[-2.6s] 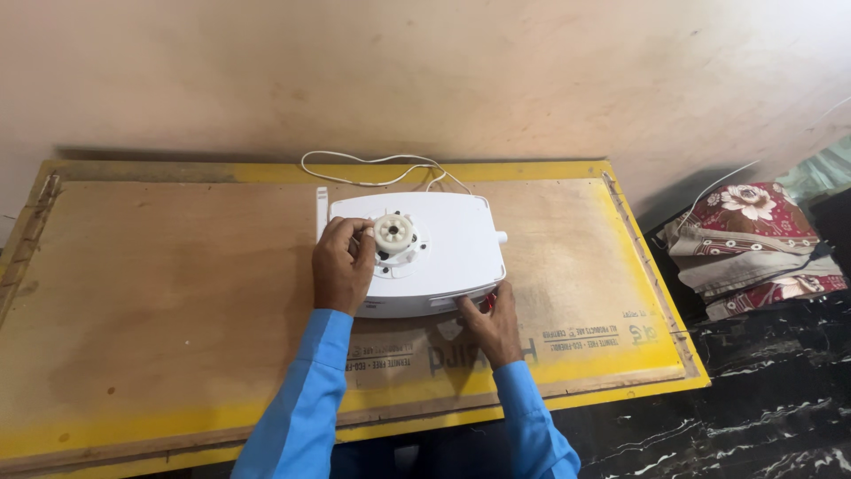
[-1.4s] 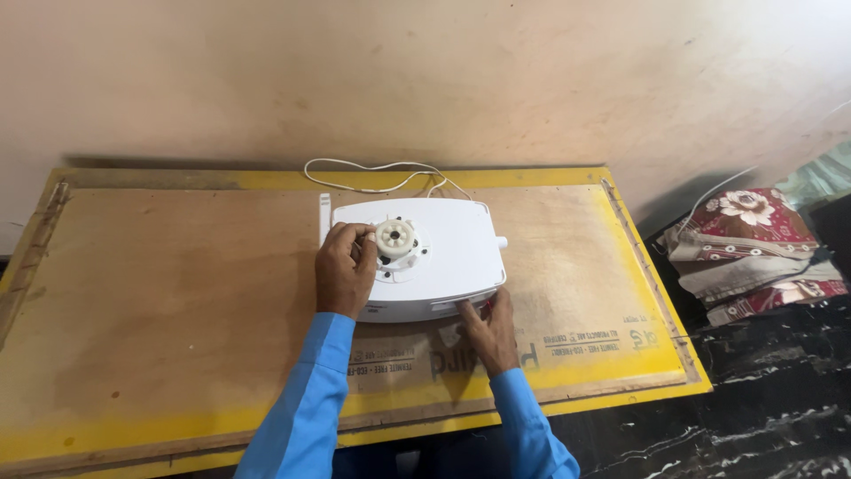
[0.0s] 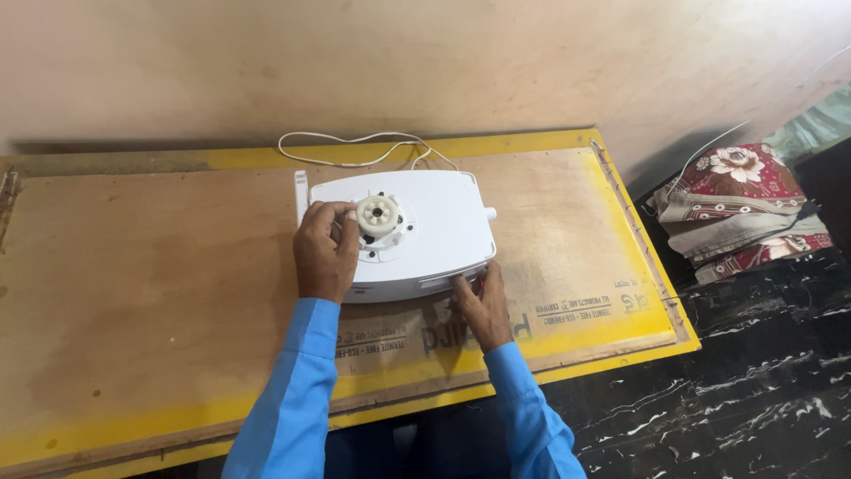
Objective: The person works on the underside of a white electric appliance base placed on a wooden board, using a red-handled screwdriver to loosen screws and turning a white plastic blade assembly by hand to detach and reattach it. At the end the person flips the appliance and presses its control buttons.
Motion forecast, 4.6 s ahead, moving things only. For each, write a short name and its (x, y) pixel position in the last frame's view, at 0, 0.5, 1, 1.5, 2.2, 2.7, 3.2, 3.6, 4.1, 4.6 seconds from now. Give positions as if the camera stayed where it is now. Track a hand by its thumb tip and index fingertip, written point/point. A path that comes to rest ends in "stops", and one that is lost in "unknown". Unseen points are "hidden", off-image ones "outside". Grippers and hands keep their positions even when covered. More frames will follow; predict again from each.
right hand: (453, 271)/(471, 262) (453, 274)/(474, 262) (447, 277)/(477, 259) (437, 281)/(470, 264) (437, 283)/(472, 262) (439, 281)/(471, 260) (458, 273)/(471, 265) (465, 268)/(473, 265) stops

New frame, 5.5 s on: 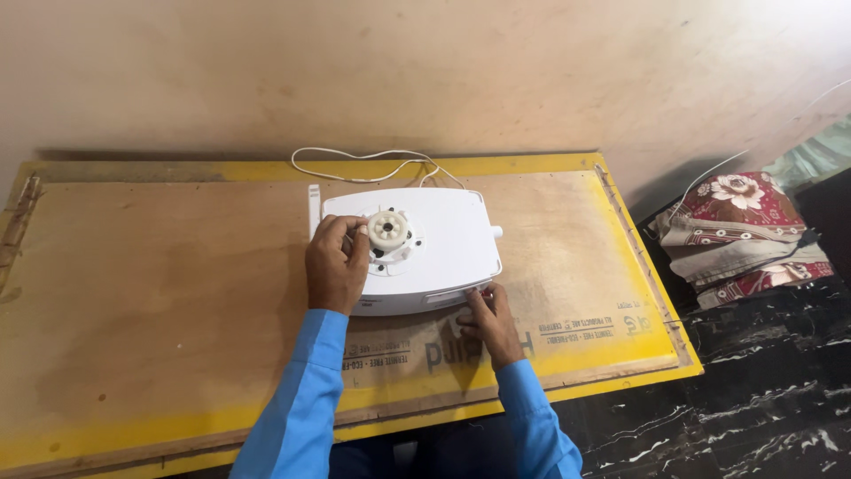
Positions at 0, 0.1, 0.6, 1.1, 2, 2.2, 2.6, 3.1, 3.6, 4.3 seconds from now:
right hand: (471, 290)/(476, 287) (471, 289)/(476, 287) (471, 289)/(476, 288) (472, 286)/(475, 289) (446, 299)/(479, 283) (443, 300)/(479, 284) stops

